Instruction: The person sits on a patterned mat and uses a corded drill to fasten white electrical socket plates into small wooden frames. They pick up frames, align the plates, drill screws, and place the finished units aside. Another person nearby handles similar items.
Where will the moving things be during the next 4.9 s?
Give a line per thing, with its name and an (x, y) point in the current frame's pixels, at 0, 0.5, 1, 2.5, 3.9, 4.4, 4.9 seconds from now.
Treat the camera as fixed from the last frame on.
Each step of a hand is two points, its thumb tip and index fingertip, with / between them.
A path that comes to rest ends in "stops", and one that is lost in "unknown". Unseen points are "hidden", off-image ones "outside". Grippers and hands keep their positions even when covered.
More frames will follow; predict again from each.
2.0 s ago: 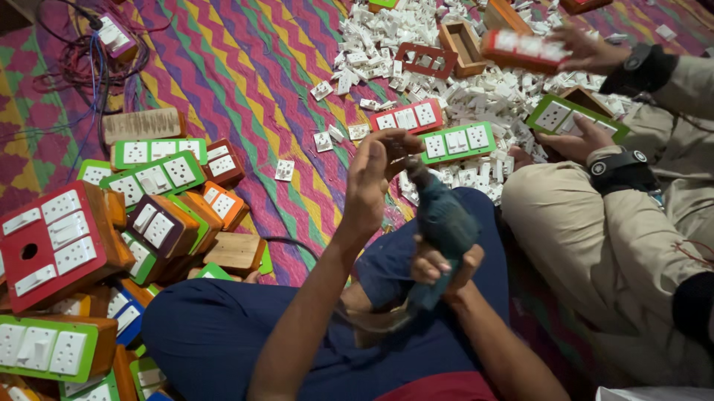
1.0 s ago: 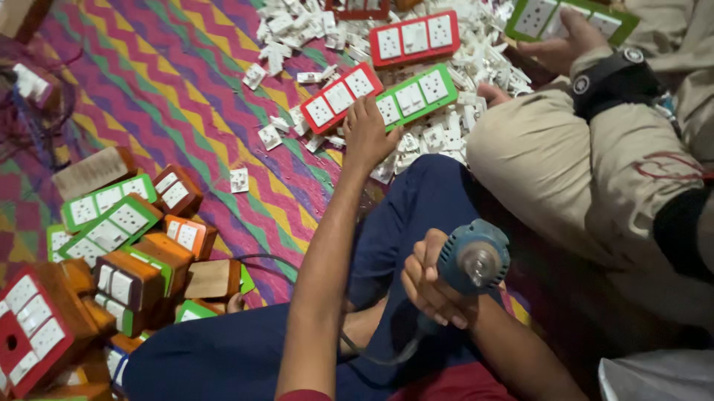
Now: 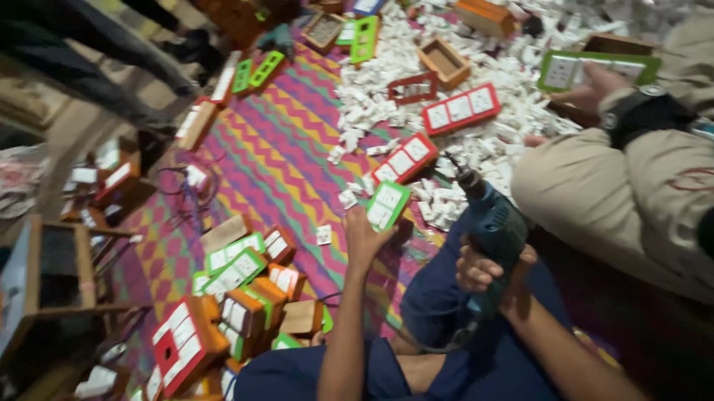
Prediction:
teal corded drill: (494, 226) (439, 238) (421, 251) stops
green plate with white sockets: (383, 212) (339, 234) (317, 233) (349, 238) (345, 251) (352, 245) (352, 249)
open wooden box frame: (387, 226) (350, 241) (338, 249) stops
left hand: (397, 227)/(372, 207) (359, 240)/(322, 234) (317, 224)/(316, 218) (338, 217)/(344, 209) (350, 220)/(352, 230) (356, 216)/(357, 224) (355, 220)/(360, 224)
right hand: (534, 262)/(469, 246) (456, 280)/(416, 245) (444, 290)/(406, 258) (442, 281)/(410, 259) (433, 273)/(413, 264) stops

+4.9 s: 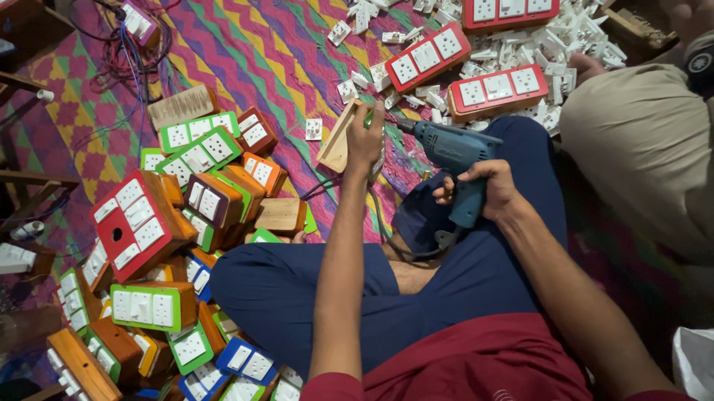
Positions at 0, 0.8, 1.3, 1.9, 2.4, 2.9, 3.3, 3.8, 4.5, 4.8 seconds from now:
left hand: (380, 105)/(380, 114) (376, 110)/(377, 107) (373, 110)/(366, 102) (375, 108)/(373, 107) (378, 108)/(373, 112) (377, 107)/(379, 112) (377, 107)/(379, 112) (382, 105)/(378, 110) (383, 108)/(380, 120) (381, 108)/(381, 113)
right hand: (470, 174)/(442, 168) (457, 173)/(435, 179) (454, 173)/(444, 172) (457, 168)/(442, 167) (467, 168)/(442, 160) stops

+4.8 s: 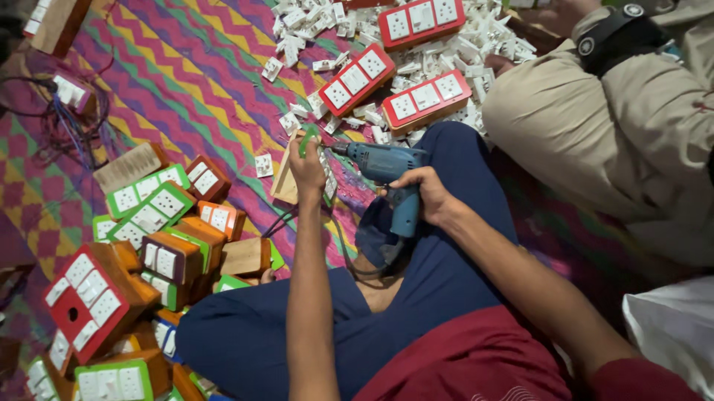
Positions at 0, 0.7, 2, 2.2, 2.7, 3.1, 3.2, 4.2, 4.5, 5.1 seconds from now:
green plate with white sockets: (320, 167) (321, 170) (321, 169) (320, 167) (321, 155) (331, 152) stops
left hand: (312, 138)/(314, 142) (313, 142)/(318, 142) (315, 140)/(319, 139) (320, 141)/(319, 142) (328, 146)/(306, 137) (333, 147)/(314, 133) stops
right hand: (399, 182)/(382, 178) (408, 177)/(390, 175) (408, 180)/(389, 173) (404, 181)/(386, 175) (416, 174)/(390, 169) (417, 173)/(389, 169) (417, 173)/(389, 169) (417, 175)/(394, 166) (416, 175)/(393, 170) (414, 177)/(395, 177)

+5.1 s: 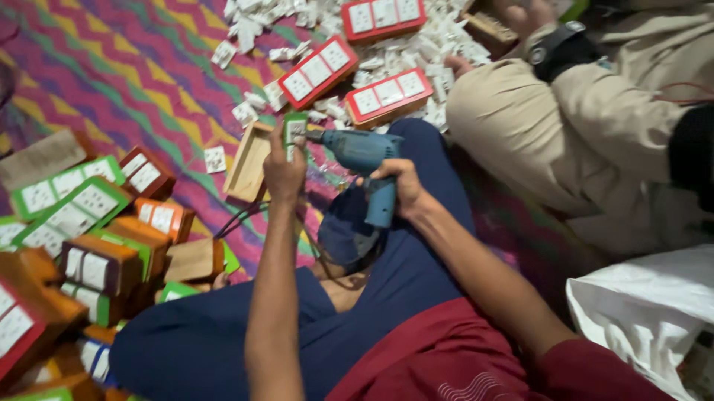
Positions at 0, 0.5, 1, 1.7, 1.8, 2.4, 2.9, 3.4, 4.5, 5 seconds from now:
green plate with white sockets: (293, 145) (295, 151) (305, 155) (301, 154) (300, 154) (308, 156) (301, 171) stops
left hand: (297, 143)/(282, 122) (298, 144)/(283, 125) (318, 149)/(294, 123) (312, 153)/(291, 125) (311, 153)/(290, 126) (321, 151)/(289, 118) (312, 172)/(296, 140) (310, 168)/(300, 152) (308, 170)/(302, 157) (296, 150)/(298, 153)
right hand: (380, 172)/(360, 172) (375, 170)/(356, 168) (380, 164)/(370, 167) (374, 153)/(362, 157) (374, 154)/(361, 157) (374, 154)/(360, 150) (373, 172)/(359, 173) (370, 175)/(361, 176) stops

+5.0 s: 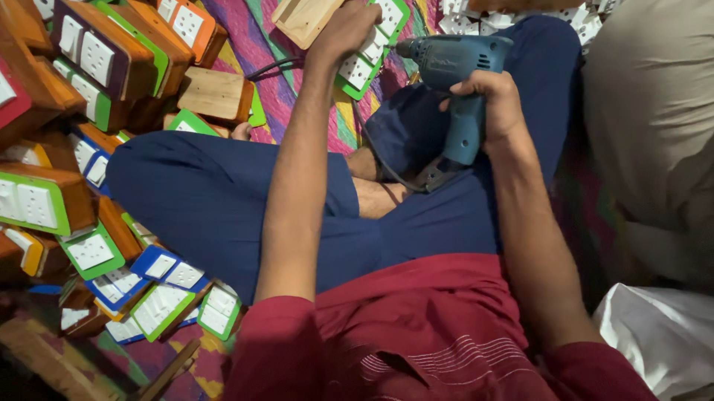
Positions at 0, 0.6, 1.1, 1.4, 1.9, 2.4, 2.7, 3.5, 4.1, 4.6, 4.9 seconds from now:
left hand: (376, 9)/(373, 14) outside/(376, 4) (380, 10)/(377, 15) (372, 43)/(375, 29) (374, 43)/(376, 33) (377, 41)/(374, 43) (378, 41)/(377, 48) (379, 50)/(374, 13) (376, 57)/(364, 25) (376, 58)/(367, 20) (377, 56)/(367, 19)
right hand: (466, 85)/(451, 87) (465, 84)/(450, 81) (465, 85)/(449, 86) (466, 82)/(450, 83) (462, 84)/(451, 87) (462, 82)/(451, 83) (464, 83)/(452, 83) (480, 96)/(456, 81) (474, 101)/(450, 86) (481, 88)/(453, 80) (479, 92)/(453, 86)

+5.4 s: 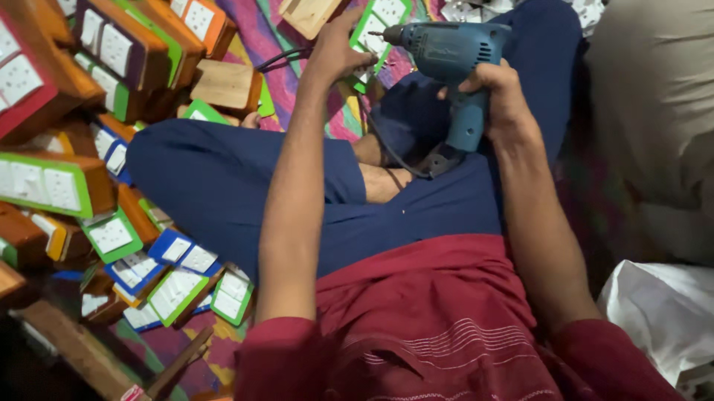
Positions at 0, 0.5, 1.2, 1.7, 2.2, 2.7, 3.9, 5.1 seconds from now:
green plate with white sockets: (374, 38) (377, 35) (378, 35) (374, 36) (372, 40) (367, 41) (364, 40) (361, 45)
left hand: (374, 58)/(368, 11) (372, 45)/outside (372, 39)/(377, 1) (374, 41)/(373, 3) (376, 44)/(363, 23) (381, 49)/(366, 30) (378, 28)/(365, 32) (366, 34)/(366, 39)

